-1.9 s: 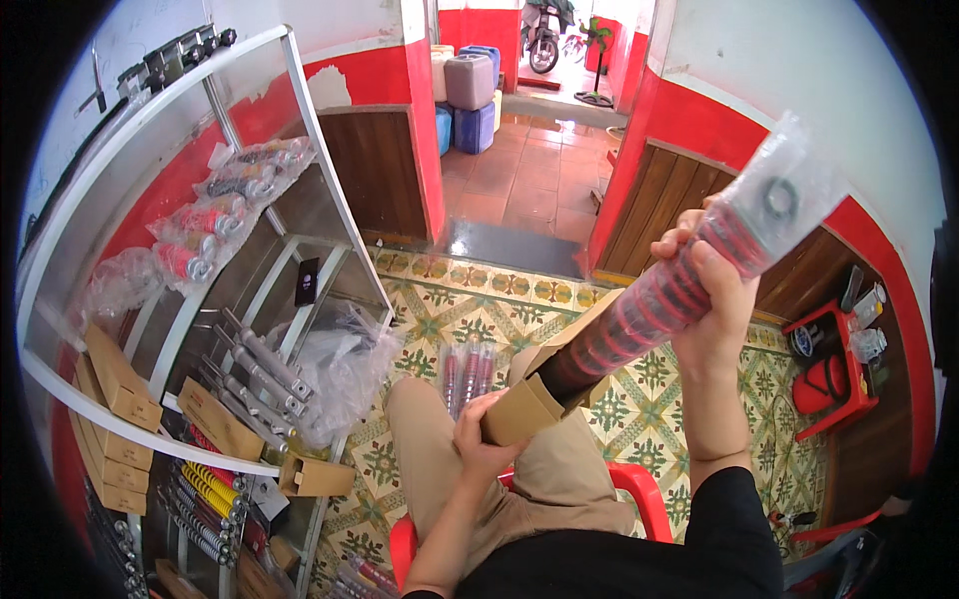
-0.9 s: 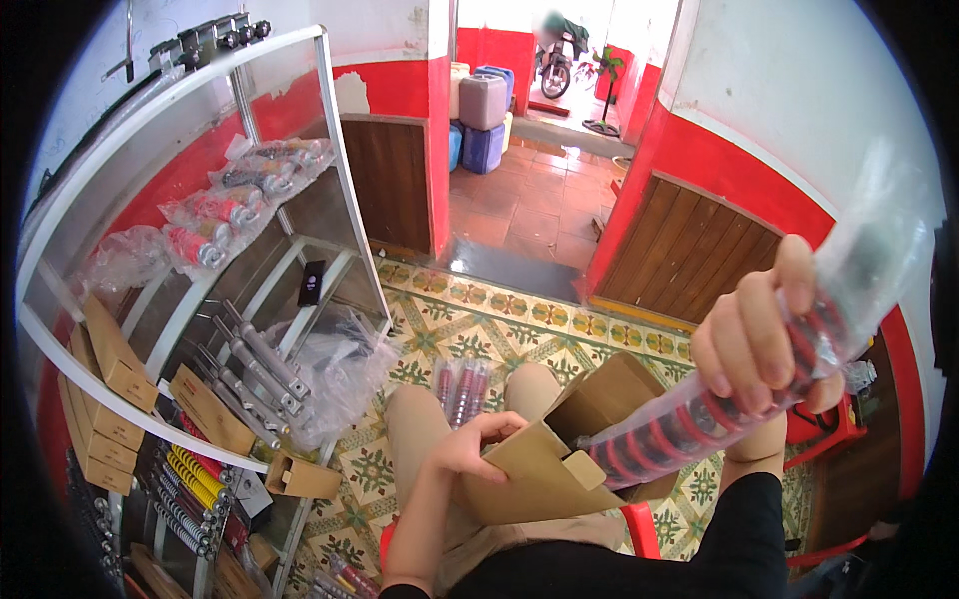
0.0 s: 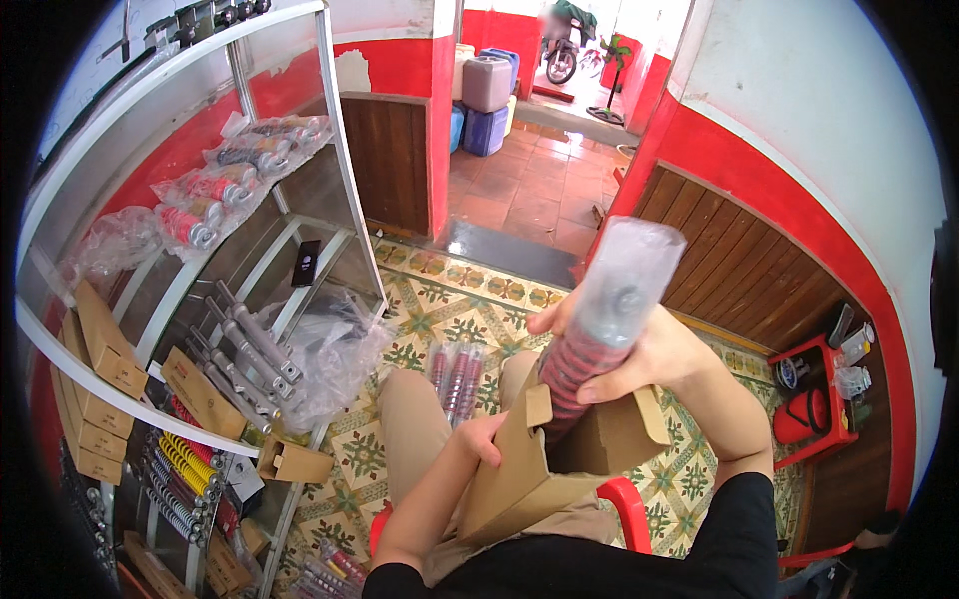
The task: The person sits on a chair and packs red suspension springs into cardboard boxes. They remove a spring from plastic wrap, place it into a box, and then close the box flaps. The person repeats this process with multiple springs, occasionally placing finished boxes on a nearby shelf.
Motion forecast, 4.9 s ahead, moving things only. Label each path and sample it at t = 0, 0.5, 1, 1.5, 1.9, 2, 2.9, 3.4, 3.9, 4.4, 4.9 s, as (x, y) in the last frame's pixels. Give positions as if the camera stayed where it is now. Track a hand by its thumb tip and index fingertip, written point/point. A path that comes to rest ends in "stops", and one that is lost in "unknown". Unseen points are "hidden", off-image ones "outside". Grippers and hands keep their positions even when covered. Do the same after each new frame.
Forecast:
red shock absorber spring in plastic wrap: (581, 364) (571, 361) (580, 377) (428, 328) hidden hidden hidden hidden hidden hidden hidden
long brown cardboard box: (524, 472) (523, 464) (530, 461) (457, 422) (422, 403) (433, 411) (473, 428) (442, 428) (367, 376) (353, 345) (362, 332)
left hand: (490, 462)/(542, 417) (497, 453)/(543, 412) (500, 461)/(542, 442) (435, 426)/(459, 423) (376, 417)/(396, 397) (390, 425)/(408, 406) (465, 446)/(473, 435) (413, 452)/(425, 431) (367, 390)/(379, 376) (348, 389)/(350, 379) (353, 370)/(361, 359)
right hand: (582, 402)/(559, 328) (575, 384)/(543, 292) (600, 368)/(574, 286) (615, 333)/(596, 336) (520, 441)/(507, 411) (520, 446)/(513, 404) (559, 413)/(544, 391) (553, 393)/(534, 383) (456, 394)/(456, 400) (461, 441)/(472, 443) (458, 440)/(478, 439)

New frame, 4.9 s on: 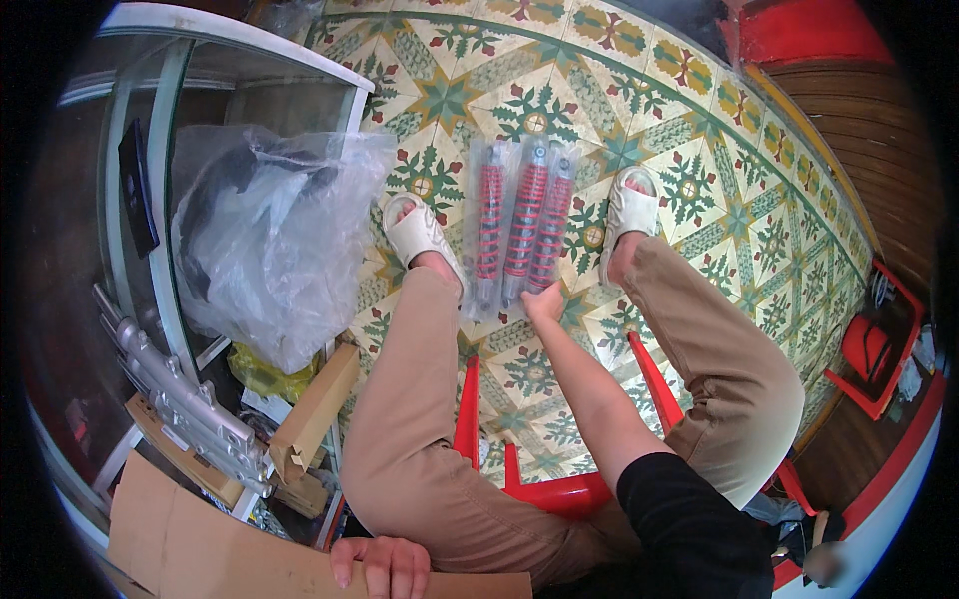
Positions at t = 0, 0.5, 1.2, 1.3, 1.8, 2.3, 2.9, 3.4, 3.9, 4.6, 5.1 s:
long brown cardboard box: (300, 569) (298, 571) (366, 543) (378, 533) (464, 531) (576, 509) stops
red shock absorber spring in plastic wrap: (553, 225) (569, 234) (547, 308) (532, 325) (919, 377) hidden outside outside outside outside outside
left hand: (333, 567)/(339, 585) (350, 569)/(346, 576) (361, 514)/(381, 514) (357, 503)/(381, 499) (411, 532)/(431, 488) (548, 519)/(570, 470) outside/(596, 570) outside/(532, 583) (516, 572)/(515, 550) (486, 579)/(495, 569) (449, 578)/(431, 552)
right hand: (524, 295)/(552, 287) (533, 285)/(538, 279) (521, 352)/(531, 347) (519, 365)/(529, 359) (777, 449)/(799, 437) (775, 514)/(822, 481) (681, 570)/(697, 552) (660, 579)/(658, 558) (686, 543)/(692, 506) (703, 530)/(709, 492) (712, 533)/(720, 495)

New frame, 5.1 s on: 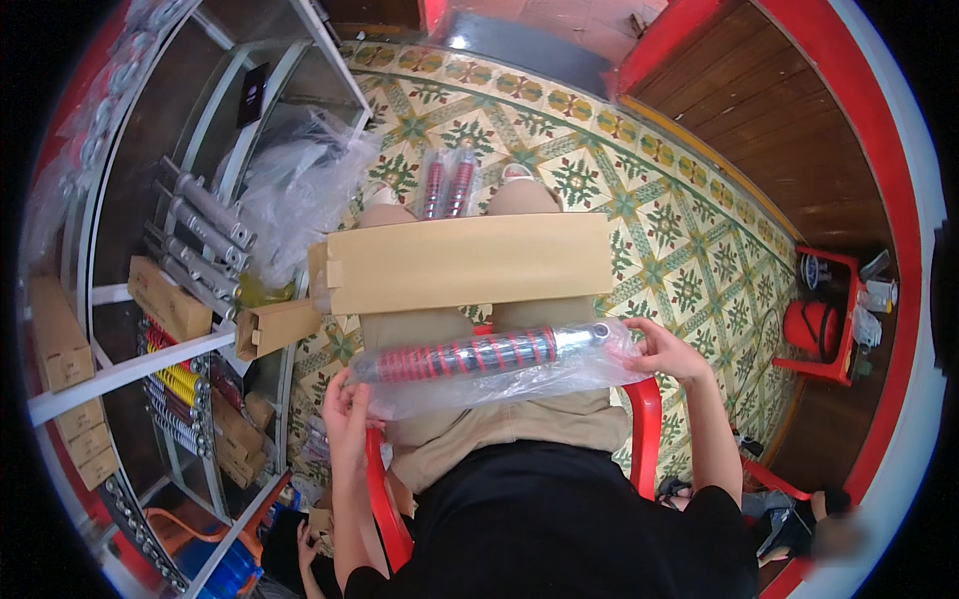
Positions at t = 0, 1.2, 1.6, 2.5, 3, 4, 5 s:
red shock absorber spring in plastic wrap: (482, 355) (485, 359) (487, 360) (490, 358) (495, 359) (491, 348) (492, 373)
left hand: (361, 385)/(351, 368) (362, 401)/(358, 369) (370, 406)/(365, 376) (370, 415)/(373, 390) (365, 422)/(369, 388) (363, 416)/(387, 417) (350, 429)/(377, 439)
right hand: (629, 365)/(622, 330) (623, 367)/(612, 348) (622, 367)/(610, 358) (621, 367)/(605, 341) (622, 372)/(605, 336) (624, 358)/(615, 334) (663, 359)/(660, 362)

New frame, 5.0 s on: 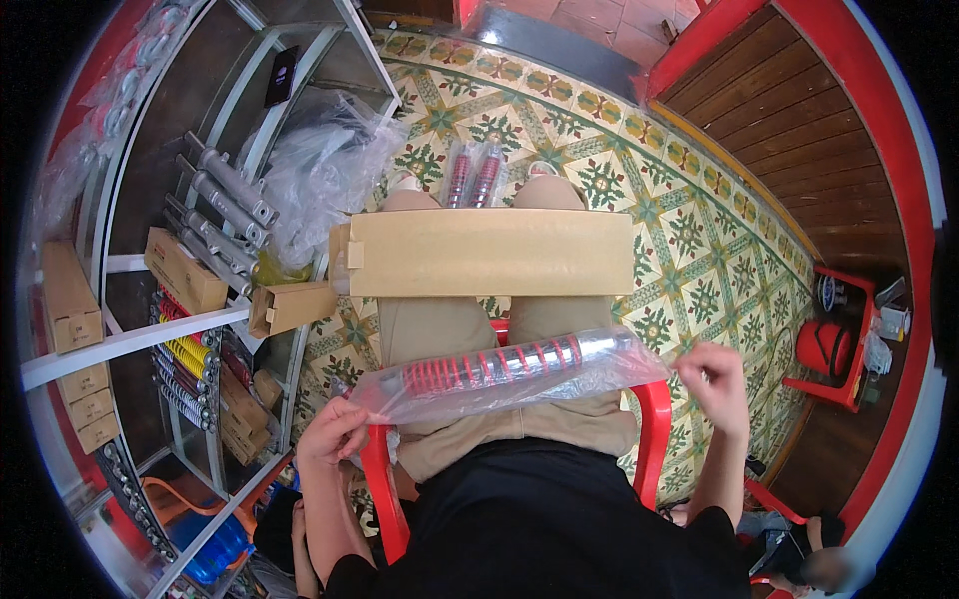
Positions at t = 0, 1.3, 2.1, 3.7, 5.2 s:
left hand: (358, 412)/(384, 424) (369, 416)/(390, 421) (361, 419)/(373, 425) (385, 426)/(393, 406) (380, 409)/(387, 400)
right hand: (678, 365)/(675, 368) outside (602, 383)/(589, 364) (619, 375)/(608, 369) (641, 364)/(636, 354)

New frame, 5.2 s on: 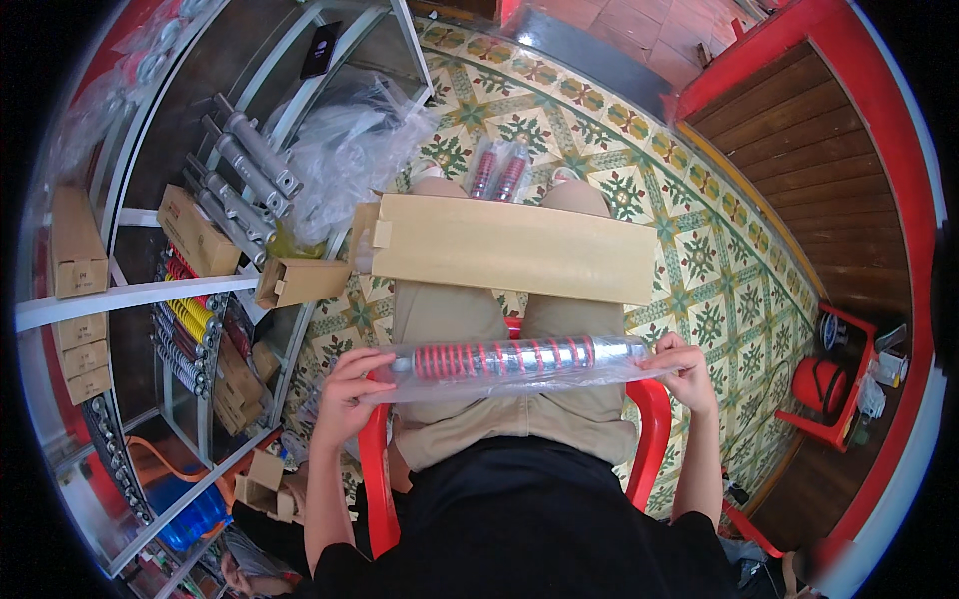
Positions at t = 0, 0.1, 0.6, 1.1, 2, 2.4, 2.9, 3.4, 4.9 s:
left hand: (386, 394)/(394, 386) (386, 394)/(393, 388) (386, 351)/(391, 351) (341, 355)/(333, 348) (488, 384)/(489, 341) (484, 385)/(488, 340) (479, 383)/(484, 337) (476, 374)/(481, 336) (483, 380)/(448, 335)
right hand: (648, 375)/(644, 365) (648, 381)/(644, 372) (650, 361)/(641, 361) (645, 347)/(636, 349) (652, 373)/(659, 341) (667, 363)/(673, 334) (663, 364)/(666, 339) (538, 377)/(522, 348) (497, 375)/(491, 337)

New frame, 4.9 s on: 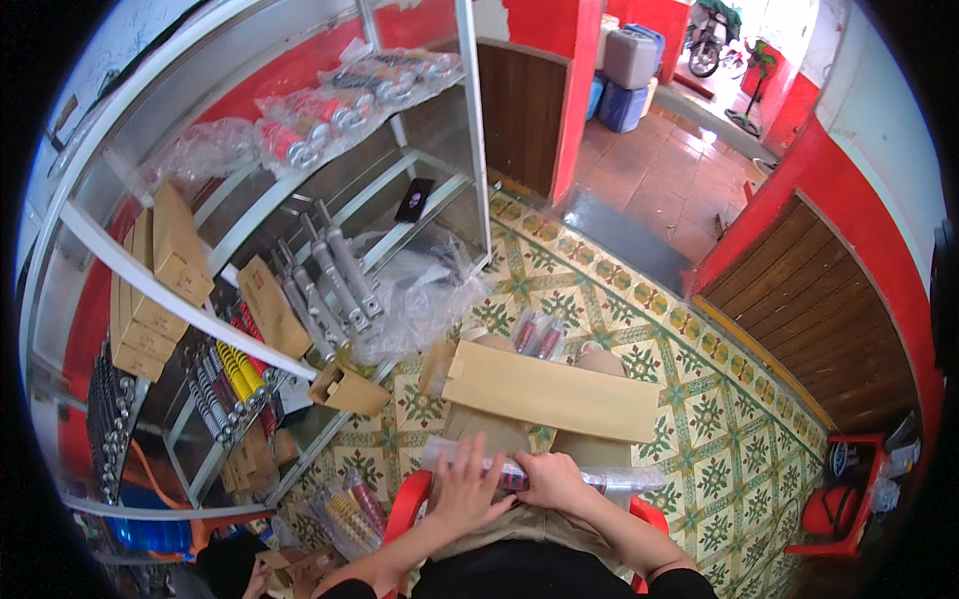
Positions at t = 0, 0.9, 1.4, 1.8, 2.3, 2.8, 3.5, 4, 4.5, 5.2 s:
long brown cardboard box: (547, 392) (547, 392) (547, 392) (547, 392) (547, 392) (547, 392) (547, 392) (549, 391) (542, 392) (576, 382)
red shock absorber spring in plastic wrap: (536, 475) (643, 487) (660, 490) (672, 498) (669, 486) (670, 474) (665, 479) (677, 478) (678, 475) (804, 513)
left hand: (510, 494)/(494, 448) (649, 524)/(679, 470) (660, 522)/(690, 464) (684, 525)/(724, 454) (633, 532)/(659, 398) (644, 499)/(655, 462) (634, 503)/(637, 450) (520, 397)/(528, 398) (530, 403)/(529, 390) (620, 439)/(613, 421)
right hand: (522, 493)/(521, 463) (601, 524)/(621, 424) (632, 529)/(644, 449) (640, 520)/(653, 449) (628, 519)/(638, 480) (633, 503)/(667, 445) (638, 502)/(671, 465) (654, 492)/(680, 461) (667, 489)/(699, 448) unknown

